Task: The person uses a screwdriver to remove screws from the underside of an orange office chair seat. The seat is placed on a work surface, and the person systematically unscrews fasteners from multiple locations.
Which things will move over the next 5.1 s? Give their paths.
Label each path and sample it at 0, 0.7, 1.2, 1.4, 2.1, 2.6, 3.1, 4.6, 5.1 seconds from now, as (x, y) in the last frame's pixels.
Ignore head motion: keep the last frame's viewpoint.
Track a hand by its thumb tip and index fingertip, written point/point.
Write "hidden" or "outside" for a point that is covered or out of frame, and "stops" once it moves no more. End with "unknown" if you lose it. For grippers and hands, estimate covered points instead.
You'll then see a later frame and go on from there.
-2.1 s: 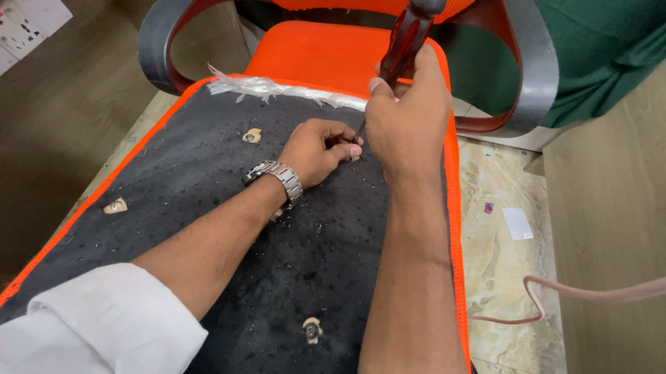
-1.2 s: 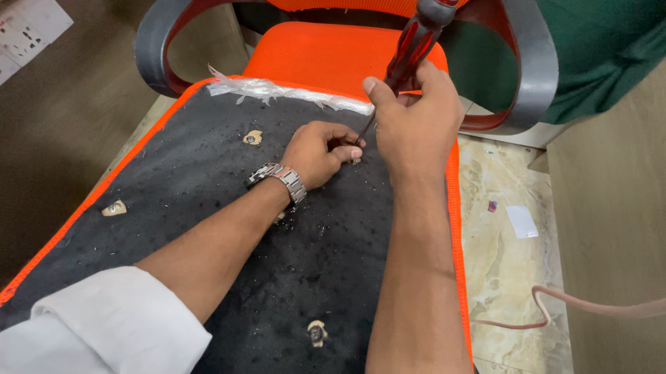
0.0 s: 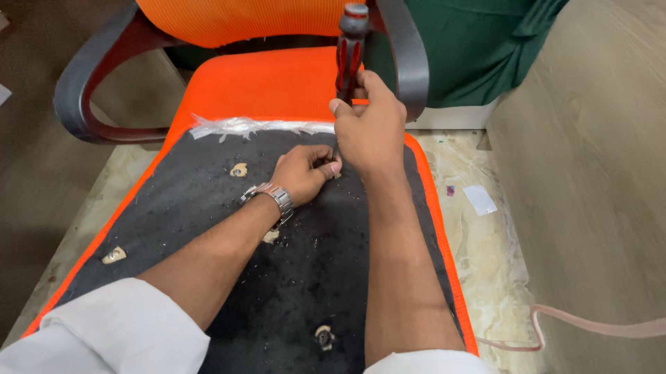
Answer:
red and black screwdriver: (348, 75) (329, 85) (315, 96) (310, 91) (304, 90) (332, 97) (337, 102) (318, 96) (312, 96)
left hand: (336, 166)/(335, 166) (312, 170)/(311, 175) (302, 176)/(301, 180) (304, 179)/(302, 185) (310, 181)/(306, 180) (314, 182)/(309, 179) (316, 177)/(320, 176) (310, 184)/(317, 177) (316, 185)/(317, 177)
right hand: (338, 104)/(350, 79) (316, 115)/(325, 103) (303, 124)/(310, 107) (299, 119)/(310, 107) (299, 121)/(304, 106) (317, 129)/(326, 110) (314, 129)/(333, 113) (307, 125)/(324, 100) (302, 124)/(317, 97)

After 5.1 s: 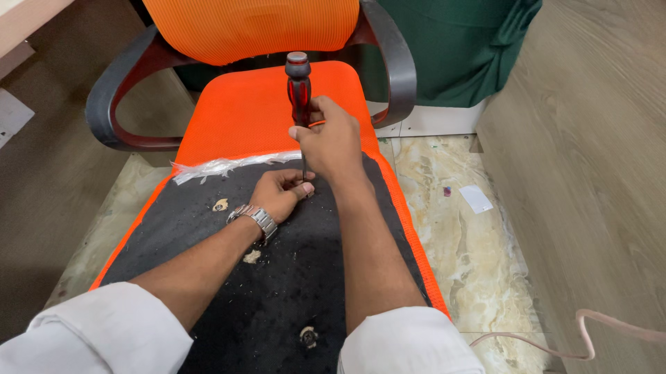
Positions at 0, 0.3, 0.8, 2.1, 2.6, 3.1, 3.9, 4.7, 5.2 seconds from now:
red and black screwdriver: (300, 104) (304, 104) (307, 104) (309, 104) (322, 106) (318, 108) (323, 112) (322, 110) (328, 113)
right hand: (292, 129)/(305, 105) (295, 130)/(301, 108) (300, 131)/(307, 105) (298, 126)/(303, 109) (309, 128)/(313, 109) (304, 132)/(308, 109) (297, 132)/(319, 128) (300, 133)/(322, 129) (305, 133)/(324, 130)

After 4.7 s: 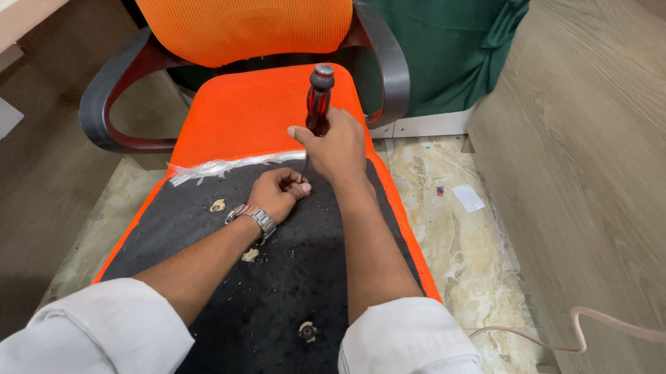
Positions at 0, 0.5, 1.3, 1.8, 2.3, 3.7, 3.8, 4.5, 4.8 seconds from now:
right hand: (295, 135)/(318, 131) (300, 135)/(319, 132) (296, 137)/(319, 133) (301, 136)/(321, 134) (287, 129)/(305, 128) (307, 122)/(317, 109) (307, 124)/(318, 103) (297, 138)/(321, 132) (293, 143)/(312, 124)

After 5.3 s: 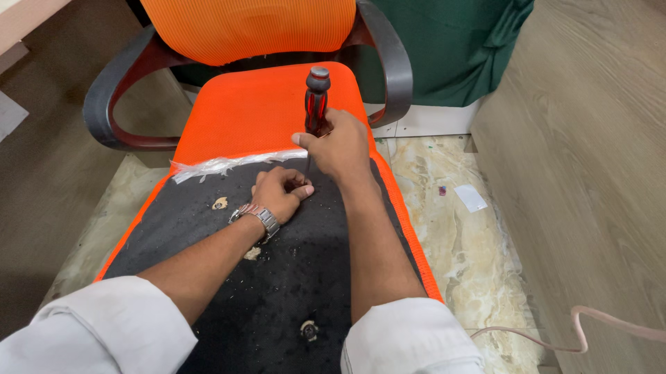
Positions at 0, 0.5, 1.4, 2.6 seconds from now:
right hand: (300, 142)/(319, 133) (288, 138)/(299, 118) (305, 139)/(310, 118) (299, 142)/(315, 135)

